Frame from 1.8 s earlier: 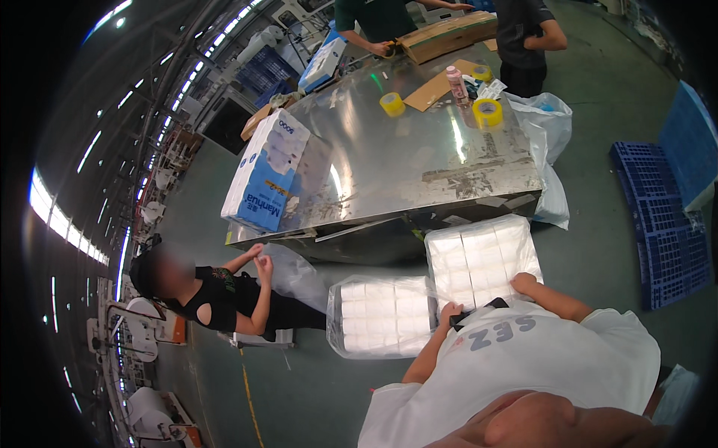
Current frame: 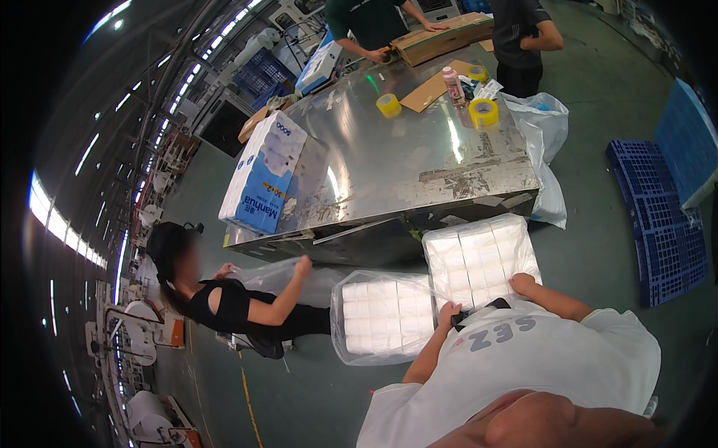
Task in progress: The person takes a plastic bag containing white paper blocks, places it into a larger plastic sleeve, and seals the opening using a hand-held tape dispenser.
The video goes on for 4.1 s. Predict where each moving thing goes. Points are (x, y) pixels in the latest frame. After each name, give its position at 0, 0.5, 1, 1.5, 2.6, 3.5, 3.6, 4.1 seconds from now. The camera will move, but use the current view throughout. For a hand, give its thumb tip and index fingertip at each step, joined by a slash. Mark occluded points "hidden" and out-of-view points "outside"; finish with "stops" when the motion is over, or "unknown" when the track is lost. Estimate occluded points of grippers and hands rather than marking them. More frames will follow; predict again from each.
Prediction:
clear plastic bag of white paper blocks: (481, 261) (481, 261) (481, 261) (480, 262) (486, 263) (480, 277) (475, 286) (480, 268)
yellow hand-held tape dispenser: (384, 56) (384, 56) (384, 56) (384, 56) (384, 56) (440, 64) (436, 66) (490, 150)
right hand: (510, 281)/(516, 284) (509, 281)/(515, 283) (509, 281)/(515, 284) (509, 282)/(515, 283) (471, 154)/(477, 152) (436, 103)/(435, 97) (441, 107)/(441, 101) (504, 166)/(513, 163)

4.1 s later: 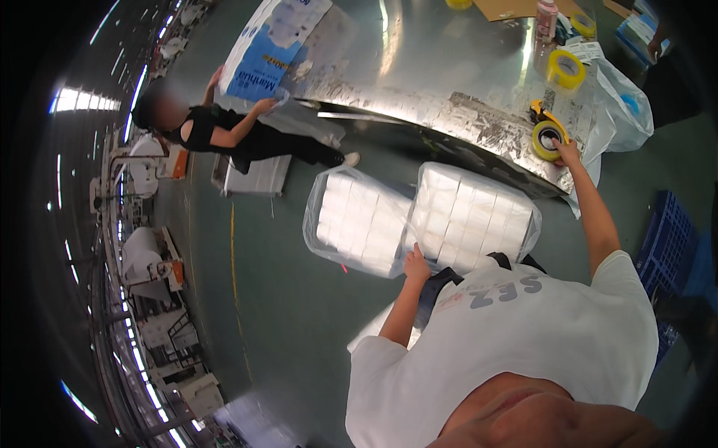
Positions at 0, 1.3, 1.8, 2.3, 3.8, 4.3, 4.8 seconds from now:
clear plastic bag of white paper blocks: (471, 218) (470, 225) (476, 219) (476, 217) (526, 241) (517, 241) (511, 235)
left hand: (424, 265)/(418, 246) (423, 201)/(404, 182) (400, 183)/(401, 171) (399, 185)/(402, 190) (431, 201)/(434, 198) (435, 208)/(434, 212) (422, 197)/(422, 200)
right hand: (559, 141)/(570, 143) (531, 255)/(552, 243) (563, 247)/(563, 238) (562, 237)/(559, 234) (601, 253)/(599, 254) (592, 261)/(588, 262) (597, 260)/(596, 261)

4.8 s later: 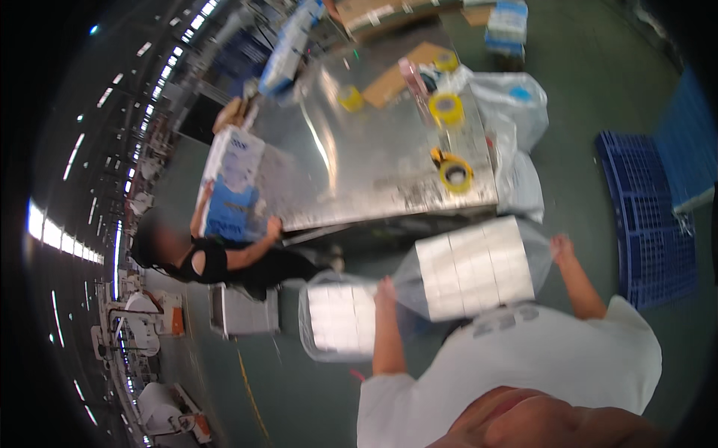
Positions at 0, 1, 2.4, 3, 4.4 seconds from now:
left hand: (388, 279)/(389, 282) (417, 275)/(414, 275) (474, 295)/(476, 275) (469, 298)/(472, 277) (471, 280)/(476, 270)
right hand: (562, 233)/(561, 235) (520, 262)/(523, 255) (489, 247)/(482, 246) (482, 267)/(484, 281) (482, 269)/(481, 284)

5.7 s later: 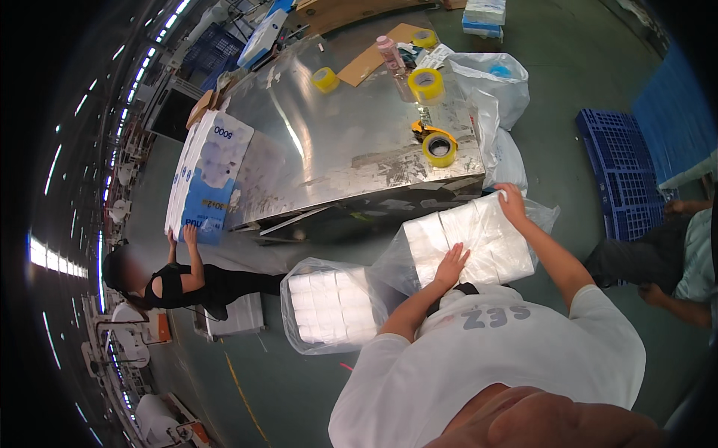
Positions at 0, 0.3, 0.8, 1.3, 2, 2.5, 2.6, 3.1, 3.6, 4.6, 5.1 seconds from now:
yellow hand-held tape dispenser: (435, 144) (435, 143) (442, 164) (519, 178) (499, 211) (494, 209) (493, 207) (498, 215) (527, 315) (465, 212) (466, 249)
left hand: (463, 266)/(468, 250) (462, 266)/(470, 251) (464, 268)/(471, 253) (463, 267)/(470, 251) (493, 277)/(502, 260) (491, 278)/(499, 261) (488, 279)/(497, 261) (489, 274)/(493, 247) (488, 273)/(491, 248) (457, 273)/(462, 255) (457, 271)/(462, 254)
right hand: (500, 195)/(498, 188) (451, 149)/(457, 136) (452, 172)/(452, 173) (527, 182)/(535, 161) (493, 218)/(494, 203) (488, 219)/(490, 201) (487, 219)/(488, 202) (494, 228)/(495, 207) (522, 333)/(528, 310) (462, 224)/(468, 207) (464, 262)/(470, 242)

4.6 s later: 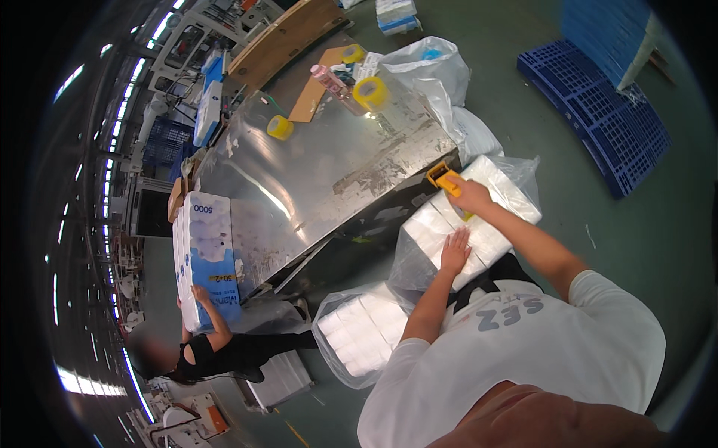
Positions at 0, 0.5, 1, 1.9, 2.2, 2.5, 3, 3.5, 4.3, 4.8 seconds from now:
yellow hand-held tape dispenser: (451, 186) (471, 220) (515, 272) (441, 223) (450, 234) (487, 276) (508, 303) (480, 247) (466, 205) (425, 222)
right hand: (455, 200)/(453, 182) (473, 234)/(470, 215) (518, 286)/(518, 271) (440, 234)/(437, 217) (450, 250)/(448, 228) (487, 294)/(485, 271) (495, 296)/(502, 290) (489, 256)/(481, 249) (476, 212)/(471, 206) (446, 227)/(439, 210)

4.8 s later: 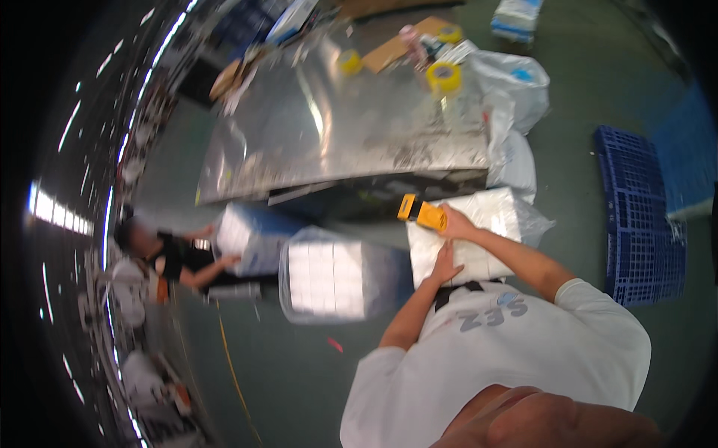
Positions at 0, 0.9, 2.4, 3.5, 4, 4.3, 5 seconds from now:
yellow hand-held tape dispenser: (425, 214) (419, 230) (458, 217) (498, 208) (535, 215) (539, 226) (466, 248)
left hand: (463, 266)/(452, 241) (398, 227)/(401, 230) (480, 255)/(483, 249) (504, 242)/(493, 225) (501, 246)/(489, 229) (509, 229)/(501, 214) (414, 251)/(416, 249)
right hand: (440, 230)/(443, 212) (437, 236)/(434, 222) (537, 234)/(538, 238) (504, 211)/(513, 211) (531, 225)/(540, 217) (550, 242)/(558, 232) (470, 251)/(486, 249)

